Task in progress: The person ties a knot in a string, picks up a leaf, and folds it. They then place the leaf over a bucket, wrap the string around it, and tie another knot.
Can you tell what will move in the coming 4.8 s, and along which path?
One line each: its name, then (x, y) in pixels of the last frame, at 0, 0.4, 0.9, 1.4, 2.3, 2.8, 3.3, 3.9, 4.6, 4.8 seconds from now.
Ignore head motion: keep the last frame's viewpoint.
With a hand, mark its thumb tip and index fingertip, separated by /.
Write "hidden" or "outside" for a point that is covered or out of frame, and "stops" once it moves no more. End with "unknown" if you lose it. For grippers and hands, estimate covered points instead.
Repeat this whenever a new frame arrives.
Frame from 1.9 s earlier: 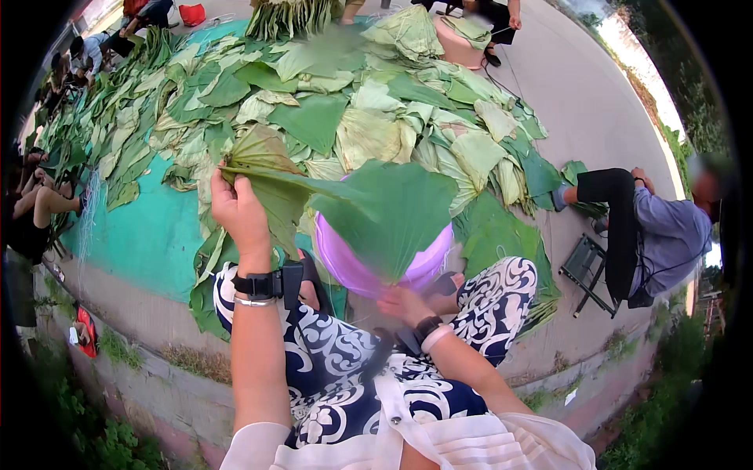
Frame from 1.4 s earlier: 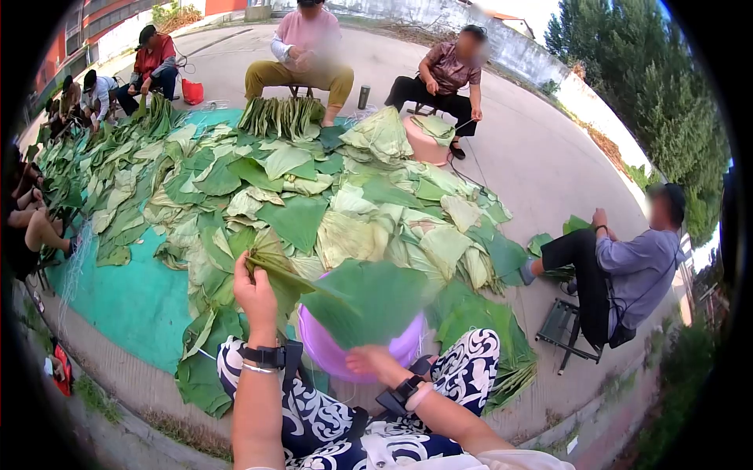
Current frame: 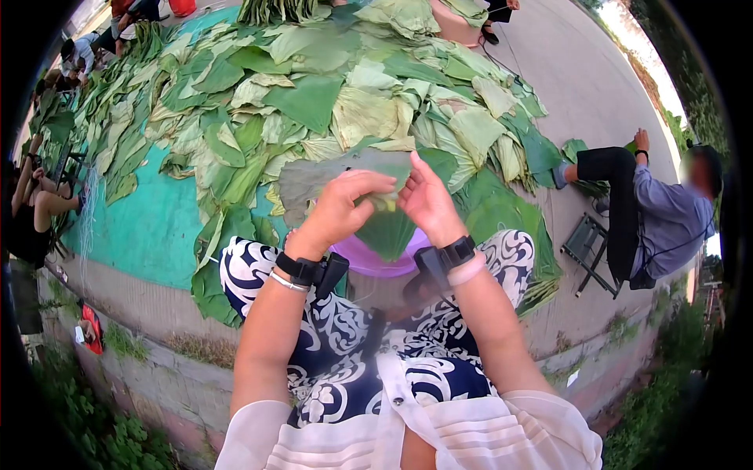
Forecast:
grey-green lotus leaf: (341, 182) (374, 153) (382, 197) (387, 198) (394, 199) (384, 192) stops
left hand: (363, 202)/(388, 186) (363, 198)/(384, 181) (359, 186)/(374, 174) (360, 181)/(369, 173) (360, 178)/(369, 171) (362, 179)/(372, 174) (352, 180)/(360, 176) (308, 154)/(311, 142) (285, 266)/(262, 225) (290, 256)/(272, 212)
right hand: (413, 157)/(402, 164) (419, 178)/(418, 179) (415, 222)/(414, 223) (423, 228)/(422, 226) (422, 204)/(437, 197) (442, 197)/(444, 194) (540, 215)/(537, 204) (528, 312)/(525, 309) (522, 282)/(515, 281) (538, 281)/(528, 279)

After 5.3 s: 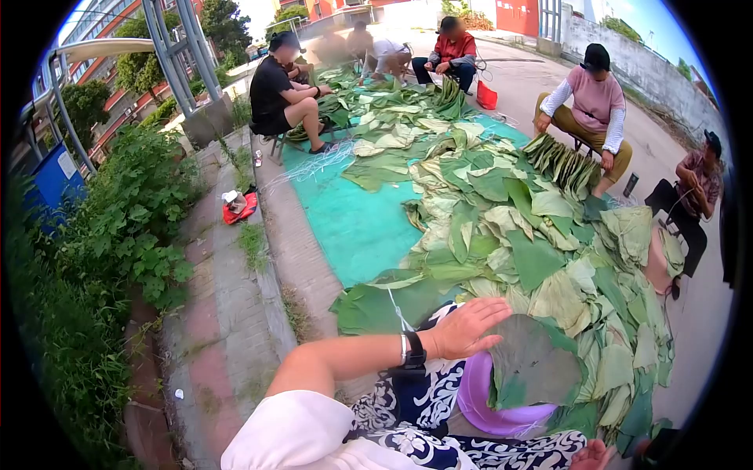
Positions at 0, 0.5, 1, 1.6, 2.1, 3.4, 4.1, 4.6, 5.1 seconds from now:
left hand: (498, 340)/(510, 308) (481, 319)/(488, 292) (476, 313)/(483, 291) (475, 313)/(480, 289) (476, 310)/(479, 289) (472, 312)/(477, 289) (239, 160)/(202, 143) (223, 173)/(200, 162) (361, 154)/(336, 109)
right hand: (609, 456)/(600, 440) (596, 425)/(582, 413) (599, 430)/(586, 418) (600, 430)/(587, 417) (602, 427)/(589, 415) (599, 427)/(589, 417) (597, 426)/(585, 418) stops

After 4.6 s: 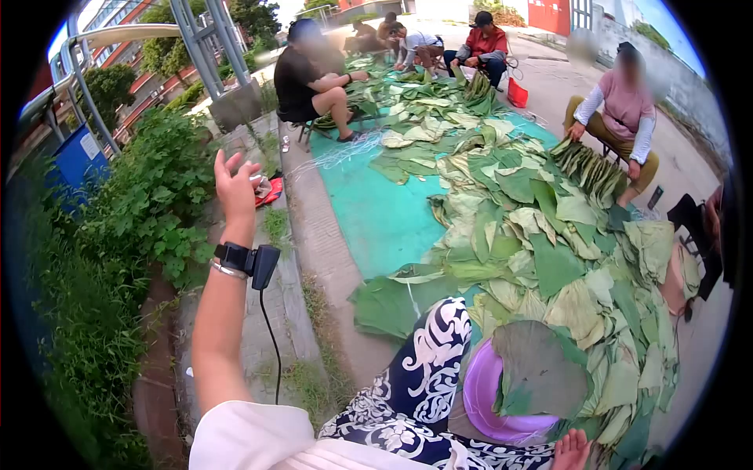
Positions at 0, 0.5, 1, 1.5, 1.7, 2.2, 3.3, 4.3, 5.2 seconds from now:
left hand: (247, 163)/(224, 151) (386, 152)/(362, 104) (459, 175)/(440, 115) (599, 256)/(615, 183) (668, 226)/(670, 149) (519, 323)/(536, 285) (493, 335)/(508, 305) stops

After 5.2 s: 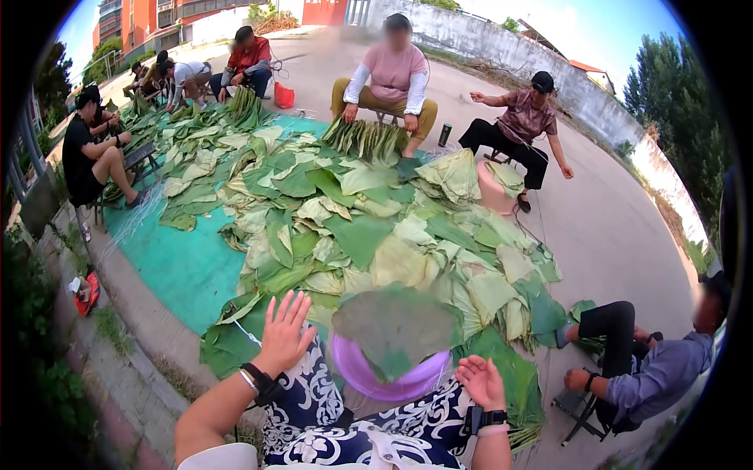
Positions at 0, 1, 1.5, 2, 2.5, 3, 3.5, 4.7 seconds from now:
left hand: (314, 331)/(307, 300) (314, 330)/(307, 300) (315, 330)/(307, 299) (315, 330)/(308, 300) (316, 330)/(309, 300) (316, 330)/(309, 300) (316, 330)/(311, 301) (340, 303)/(360, 308)

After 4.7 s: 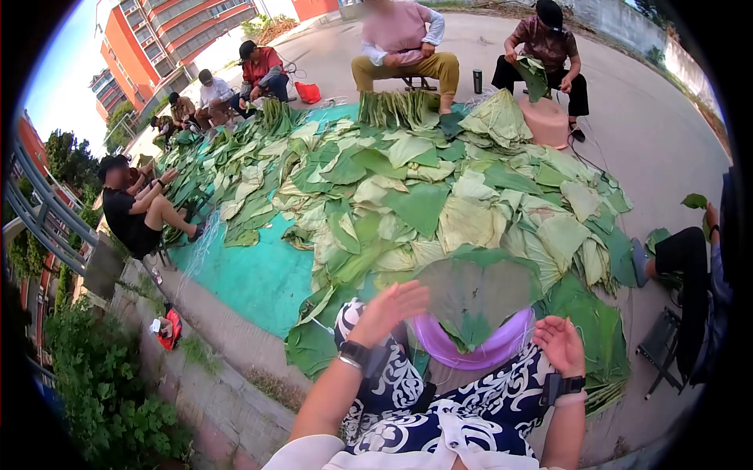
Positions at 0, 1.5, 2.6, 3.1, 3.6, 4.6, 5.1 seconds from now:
right hand: (570, 319)/(549, 320) (571, 318)/(550, 320) (571, 318)/(549, 320) (572, 320)/(550, 320) (568, 319)/(549, 320) (570, 319)/(549, 319) (600, 363)/(593, 361)

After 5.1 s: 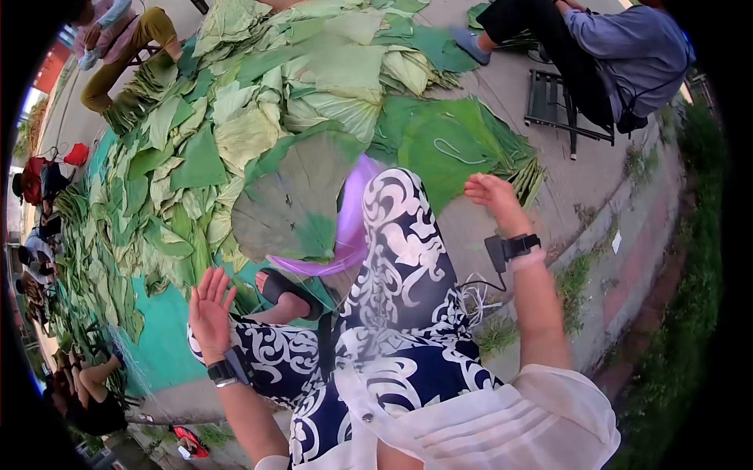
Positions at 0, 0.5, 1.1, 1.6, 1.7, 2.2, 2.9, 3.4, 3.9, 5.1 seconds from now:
bright green lotus leaf: (445, 147) (447, 147) (441, 151) (442, 133) (430, 127) (397, 89) (225, 95) (284, 197) (283, 198) (267, 189)
left hand: (192, 289)/(211, 270) (204, 261)/(223, 249) (211, 250)/(228, 245) (199, 282)/(216, 265) (198, 290)/(212, 271) (186, 321)/(199, 297) (177, 324)/(191, 299) (178, 316)/(192, 293) (180, 313)/(194, 291) (303, 208)/(300, 204)
right hand: (481, 178)/(471, 178) (494, 173)/(502, 169) (489, 162)/(496, 158) (475, 149)/(480, 152) (469, 136)/(474, 140) (441, 71)/(442, 79) (290, 133)/(300, 131) (316, 241)/(317, 239) (315, 242)/(317, 239) (310, 222)/(309, 217)

